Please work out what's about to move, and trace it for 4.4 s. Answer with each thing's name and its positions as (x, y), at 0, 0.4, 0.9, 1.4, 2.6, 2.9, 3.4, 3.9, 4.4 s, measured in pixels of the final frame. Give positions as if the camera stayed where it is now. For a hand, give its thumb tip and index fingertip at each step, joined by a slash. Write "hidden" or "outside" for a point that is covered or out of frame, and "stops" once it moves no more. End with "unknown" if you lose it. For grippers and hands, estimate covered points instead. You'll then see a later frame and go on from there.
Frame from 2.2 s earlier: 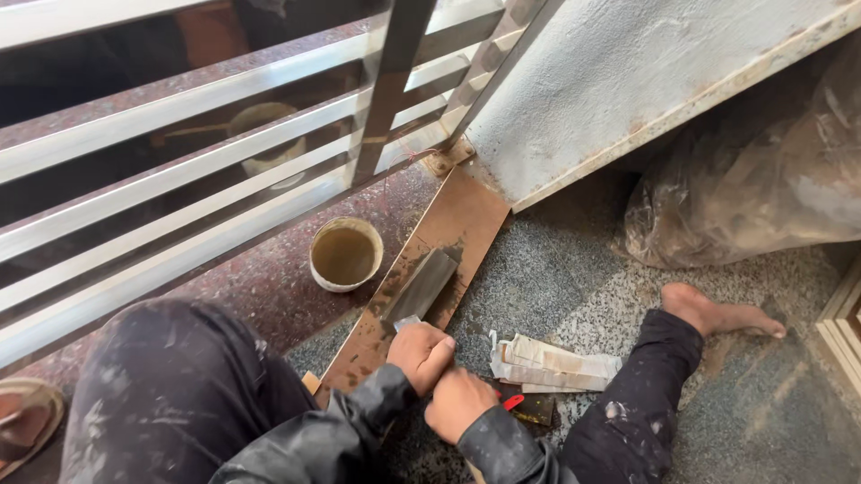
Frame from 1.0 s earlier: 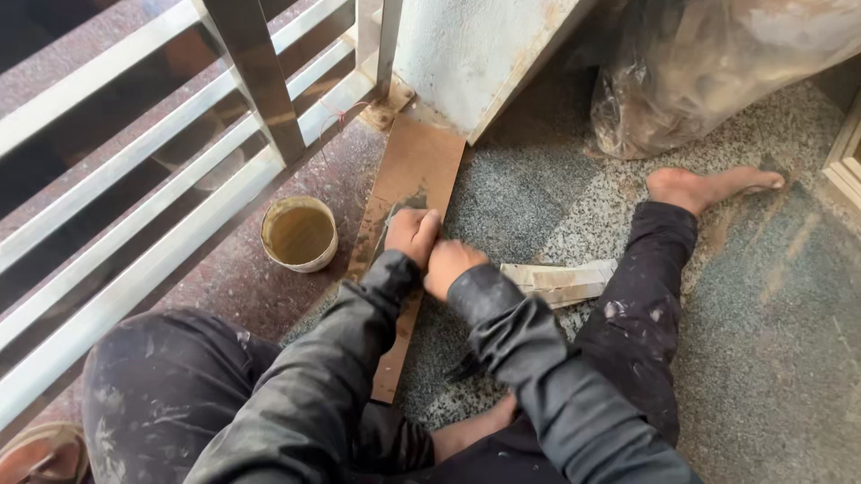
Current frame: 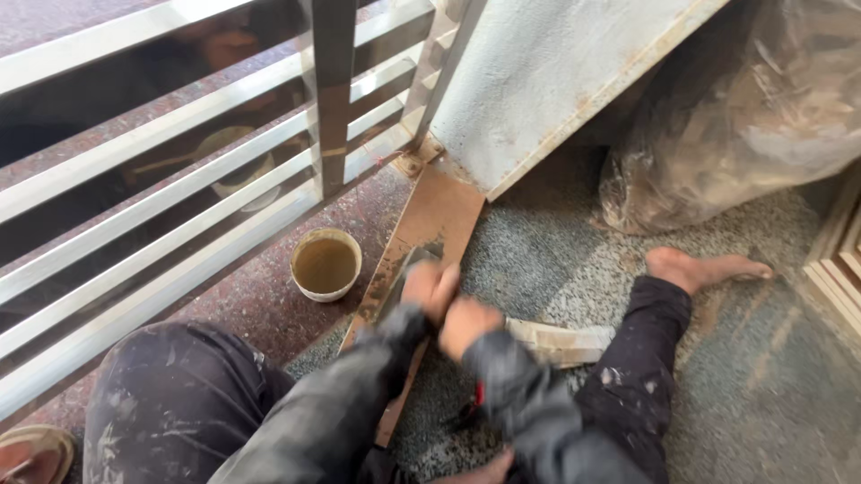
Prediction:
wide flat steel chisel: (420, 262) (414, 265) (415, 264) (414, 265) hidden hidden (404, 306) (405, 287) (409, 289)
left hand: (453, 277)/(446, 294) (453, 270)/(451, 285) (447, 261)/(446, 275) (440, 264)/(437, 275) (445, 292)/(440, 303) (439, 284)/(440, 302) (446, 297)/(445, 299) (446, 280)/(443, 296) (453, 280)/(448, 295)
right hand: (451, 334)/(458, 329) (454, 307)/(459, 304) (452, 301)/(456, 297) (447, 300)/(451, 301) (446, 333)/(449, 334) stops

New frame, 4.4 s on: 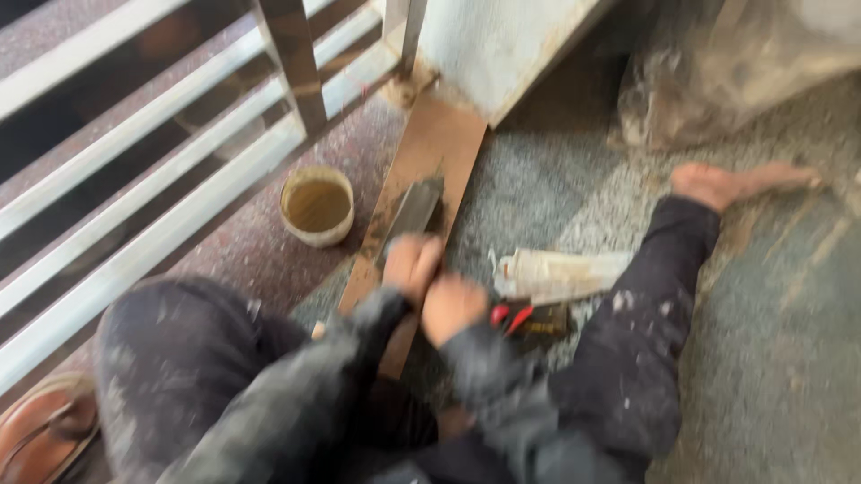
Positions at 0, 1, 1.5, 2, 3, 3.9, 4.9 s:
wide flat steel chisel: (400, 253) (410, 256) (395, 287) (400, 296) (407, 274) (388, 284) (373, 264)
left hand: (441, 240)/(439, 256) (452, 246)/(444, 259) (436, 265)/(430, 280) (444, 266)/(438, 280) (442, 259)/(437, 274) (432, 267)/(426, 280) (423, 303)/(424, 314)
right hand: (441, 292)/(445, 292) (476, 265)/(484, 273) (809, 191)/(789, 197) (797, 200)/(778, 215) (796, 201)/(782, 204) (776, 185)/(784, 189) (413, 343)/(418, 288)

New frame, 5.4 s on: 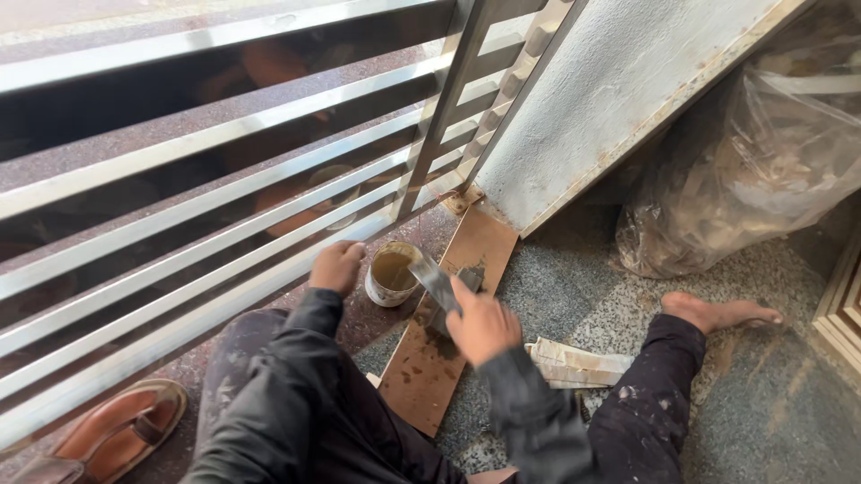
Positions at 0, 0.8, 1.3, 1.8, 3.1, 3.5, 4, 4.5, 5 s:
wide flat steel chisel: (440, 288) (451, 283) (481, 337) (477, 363) (489, 338) (470, 320) (459, 340) (470, 300) (480, 304)
left hand: (361, 245)/(362, 247) (375, 227)/(383, 240) (457, 307)/(459, 309) (468, 315)/(465, 326) (452, 323)/(449, 323) (471, 377)/(464, 318) (467, 374)/(459, 311) (480, 355)/(462, 289) (486, 312)/(488, 293)
right hand: (457, 316)/(459, 280) (461, 293)/(452, 273) (484, 372)/(503, 355) (480, 396)/(499, 379) (494, 380)/(503, 352) (486, 372)/(480, 336) (480, 375)/(475, 330) (484, 348)/(483, 320) (493, 323)/(488, 307)

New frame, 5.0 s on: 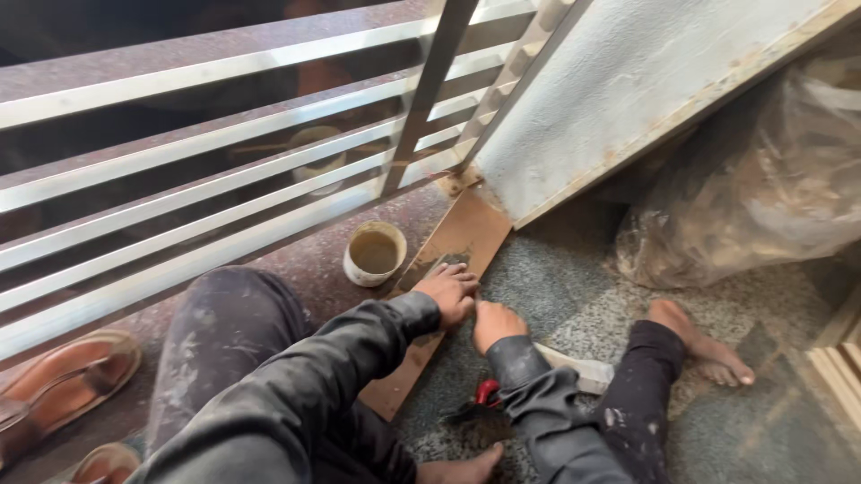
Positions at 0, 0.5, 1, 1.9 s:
wide flat steel chisel: (470, 294) (448, 283) (455, 259) (435, 297)
left hand: (475, 304)/(480, 284) (484, 314)/(479, 310) (487, 281)/(480, 286) (483, 296)/(474, 300)
right hand: (481, 316)/(478, 299) (480, 332)/(483, 332) (486, 329)/(490, 325) (477, 343)/(480, 334)

